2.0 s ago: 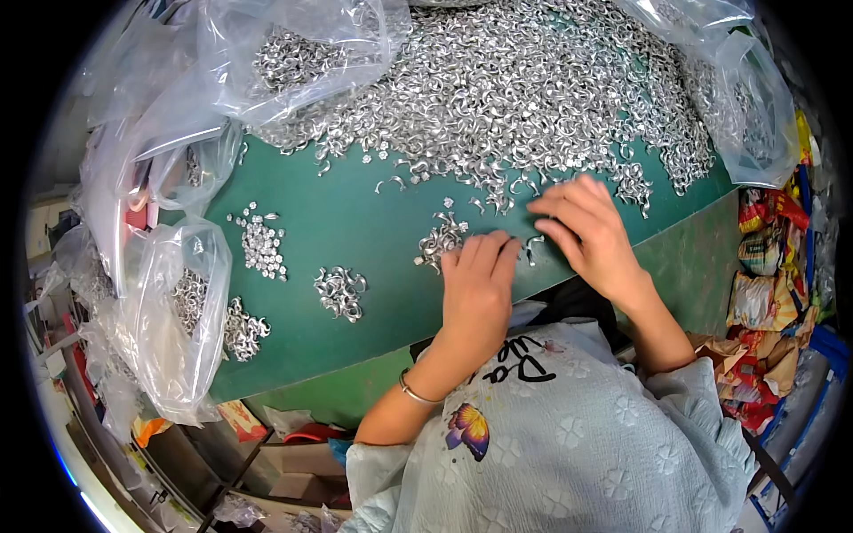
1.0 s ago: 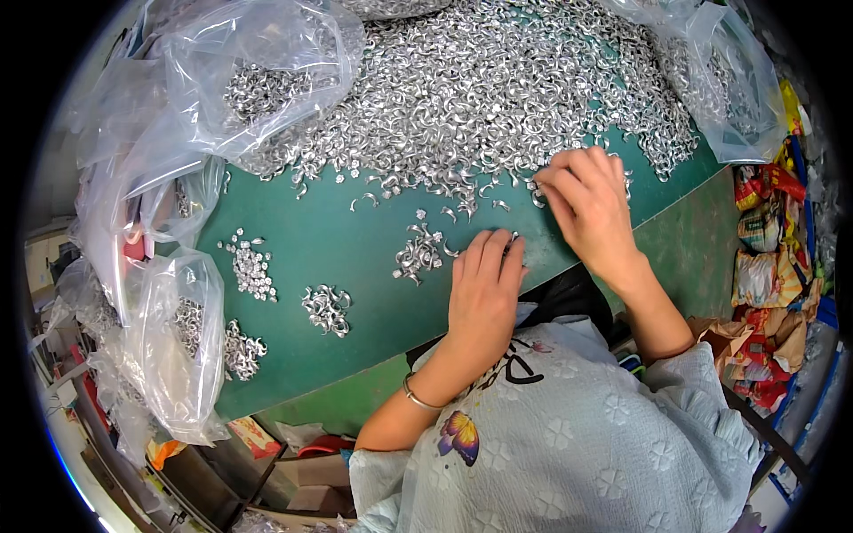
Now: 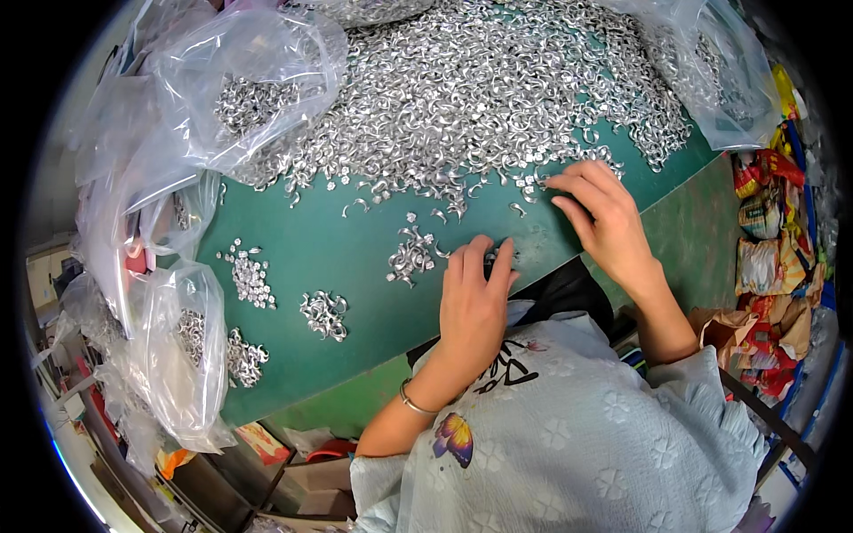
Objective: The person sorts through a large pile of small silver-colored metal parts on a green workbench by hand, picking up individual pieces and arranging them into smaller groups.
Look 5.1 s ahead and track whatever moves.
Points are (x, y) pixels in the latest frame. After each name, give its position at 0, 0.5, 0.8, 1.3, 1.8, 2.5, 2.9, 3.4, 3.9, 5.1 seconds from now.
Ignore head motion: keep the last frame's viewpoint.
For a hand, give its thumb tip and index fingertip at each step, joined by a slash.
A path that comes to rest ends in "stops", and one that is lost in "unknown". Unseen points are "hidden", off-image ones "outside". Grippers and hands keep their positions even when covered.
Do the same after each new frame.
handful of curved silver metal parts: (600, 159) (600, 159) (600, 159) (605, 171) (614, 176) (606, 176) (605, 186) (593, 199) (592, 258) (422, 43)
left hand: (509, 278)/(505, 243) (577, 224)/(585, 192) (520, 217)/(523, 193) (519, 219)/(531, 185) (518, 202)/(538, 167) (601, 278)/(616, 278) (570, 216)/(607, 220) (565, 222)/(603, 209) (578, 223)/(603, 224) (386, 24)/outside
right hand: (556, 203)/(553, 186) (597, 189)/(596, 176) (560, 232)/(563, 210) (599, 180)/(604, 148) (612, 171)/(603, 144) (594, 187)/(584, 157) (583, 213)/(578, 171) (576, 243)/(564, 203) (595, 280)/(596, 268) (588, 192)/(584, 179)

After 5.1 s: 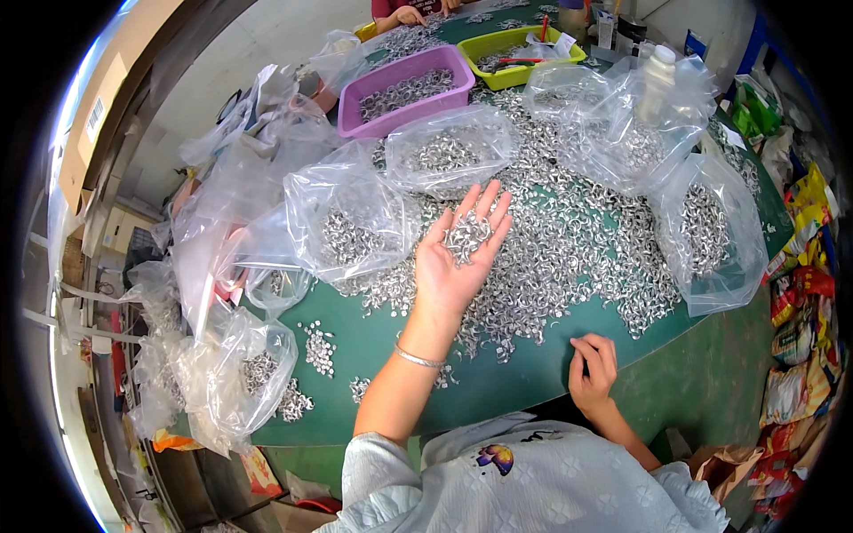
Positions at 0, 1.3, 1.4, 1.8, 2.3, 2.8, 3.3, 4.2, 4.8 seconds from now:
small cluster of mixed silver metal parts: (360, 389) (446, 379) (442, 383) (436, 383) (449, 382) stops
left hand: (448, 209)/(475, 185) (454, 391)/(448, 373) (450, 394)/(440, 377) (420, 395)/(414, 378) (409, 397)/(405, 381) (392, 403)/(386, 390) (406, 407)/(381, 389) (402, 398)/(396, 388) (439, 361)/(438, 350)
right hand: (578, 349)/(575, 340) (472, 391)/(464, 381) (472, 389)/(465, 379) (482, 378)/(479, 374) (462, 370)/(454, 360) (432, 375)/(434, 372) (431, 376)/(425, 367) (527, 369)/(526, 365) (478, 358)/(474, 350)

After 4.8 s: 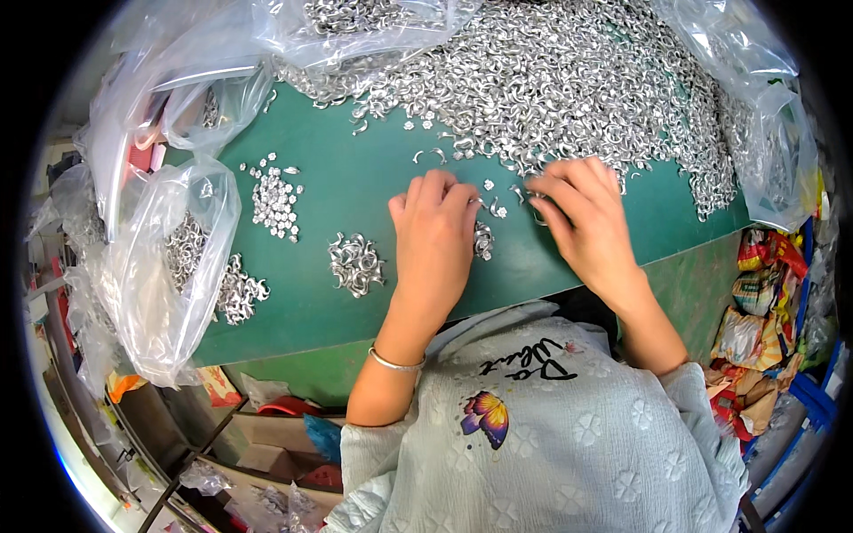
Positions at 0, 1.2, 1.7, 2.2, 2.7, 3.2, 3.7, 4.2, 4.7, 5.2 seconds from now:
left hand: (469, 206)/(472, 189) (453, 221)/(458, 203) (465, 238)/(478, 222) (529, 262)/(545, 245) (563, 254)/(572, 239) (642, 234)/(654, 210) (534, 275)/(559, 249) (552, 251)/(567, 214) (545, 261)/(551, 244) (530, 229)/(534, 205)
right hand: (536, 206)/(535, 192) (562, 227)/(564, 215) (619, 232)/(625, 221) (624, 225)/(630, 222) (617, 231)/(623, 218) (660, 222)/(663, 204) (595, 220)/(598, 203) (578, 226)/(578, 211) (545, 216)/(539, 197) (549, 233)/(552, 213)

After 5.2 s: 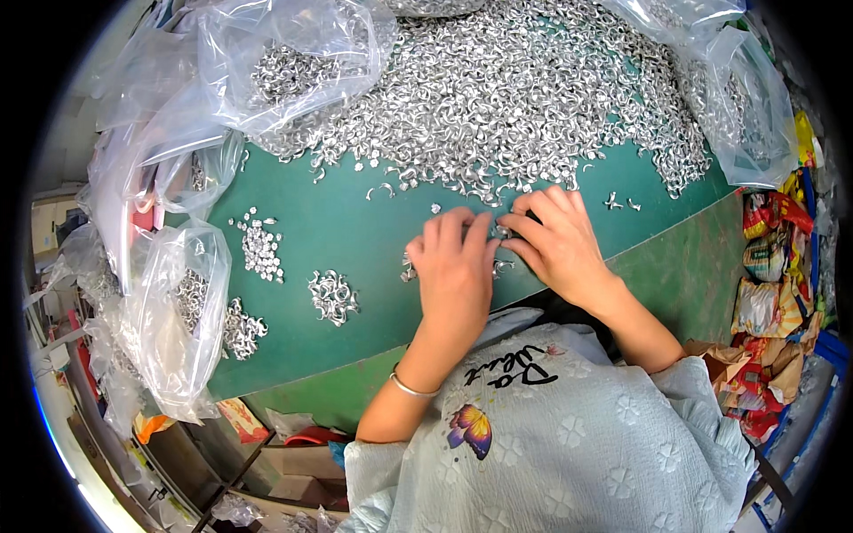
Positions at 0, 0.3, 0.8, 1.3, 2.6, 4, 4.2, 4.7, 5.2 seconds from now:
small bunch of curved silver metal parts: (501, 268) (501, 268) (501, 268) (501, 268) hidden (504, 246) (493, 257) stops
left hand: (490, 242)/(487, 219) (483, 242)/(485, 230) (456, 241)/(456, 231) (468, 248)/(468, 240) (538, 219)/(534, 192) (500, 258)/(499, 231) (486, 272)/(474, 234) (424, 277)/(414, 253) (424, 267)/(416, 239)
right hand: (510, 242)/(507, 223) (520, 230)/(523, 219) (505, 215)/(507, 204) (546, 217)/(552, 207) (587, 168)/(591, 160) (533, 246)/(539, 237) (532, 247)/(538, 229) (511, 253)/(504, 237) (496, 243)/(497, 235)

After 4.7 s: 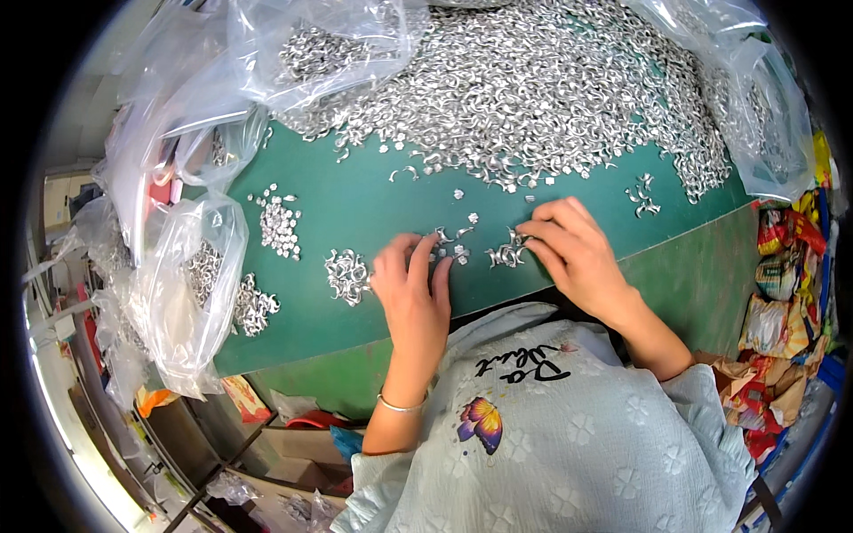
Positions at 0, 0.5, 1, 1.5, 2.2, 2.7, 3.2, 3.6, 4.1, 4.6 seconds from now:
left hand: (442, 262)/(433, 238) (442, 252)/(436, 223) (424, 250)/(416, 223) (434, 242)/(428, 214) (434, 221)/(426, 207) (446, 220)/(445, 206) (482, 220)/(477, 206) (612, 238)/(611, 211) (444, 237)/(440, 226) (468, 267)/(467, 256)
right hand: (530, 244)/(525, 226) (516, 232)/(518, 224) (490, 259)/(482, 244) (486, 216)/(480, 206) (476, 209)/(478, 203) (533, 199)/(534, 195) (648, 193)/(652, 185) (634, 196)/(638, 189) (514, 231)/(502, 210) (506, 220)/(494, 199)

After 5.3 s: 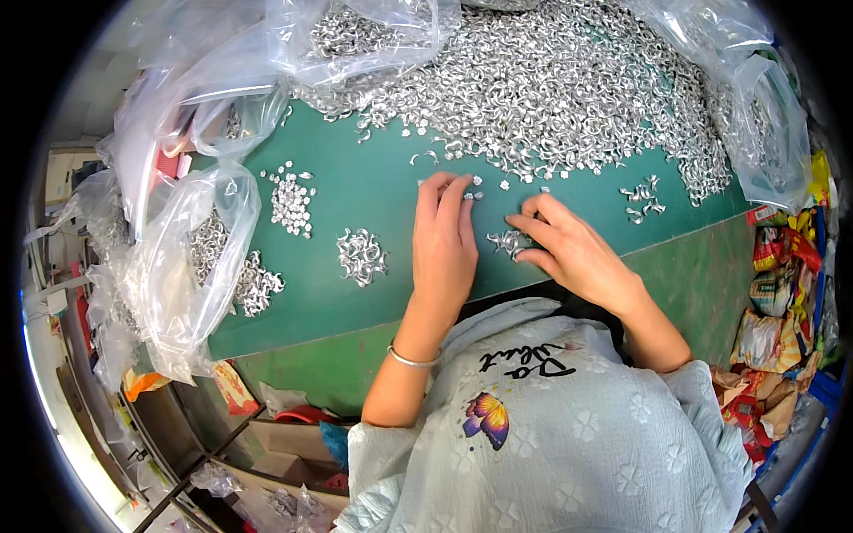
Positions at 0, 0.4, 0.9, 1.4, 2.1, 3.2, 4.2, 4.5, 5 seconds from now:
small bunch of curved silver metal parts: (510, 243) (506, 248) (377, 255) hidden hidden hidden hidden hidden hidden
single silver metal ring piece: hidden hidden hidden hidden hidden (500, 212) (641, 104) hidden hidden
left hand: (475, 211)/(469, 187) (500, 274)/(491, 233) (392, 271)/(377, 248) (413, 237)/(403, 211) (458, 203)/(460, 153) (432, 197)/(432, 167) (479, 192)/(478, 159) (479, 192)/(475, 161) (468, 195)/(463, 162)
right hand: (524, 262)/(514, 221) (513, 268)/(501, 234) (403, 261)/(391, 240) (533, 177)/(535, 129) (513, 205)/(502, 155) (521, 216)/(519, 193) (635, 118)/(627, 96) unknown

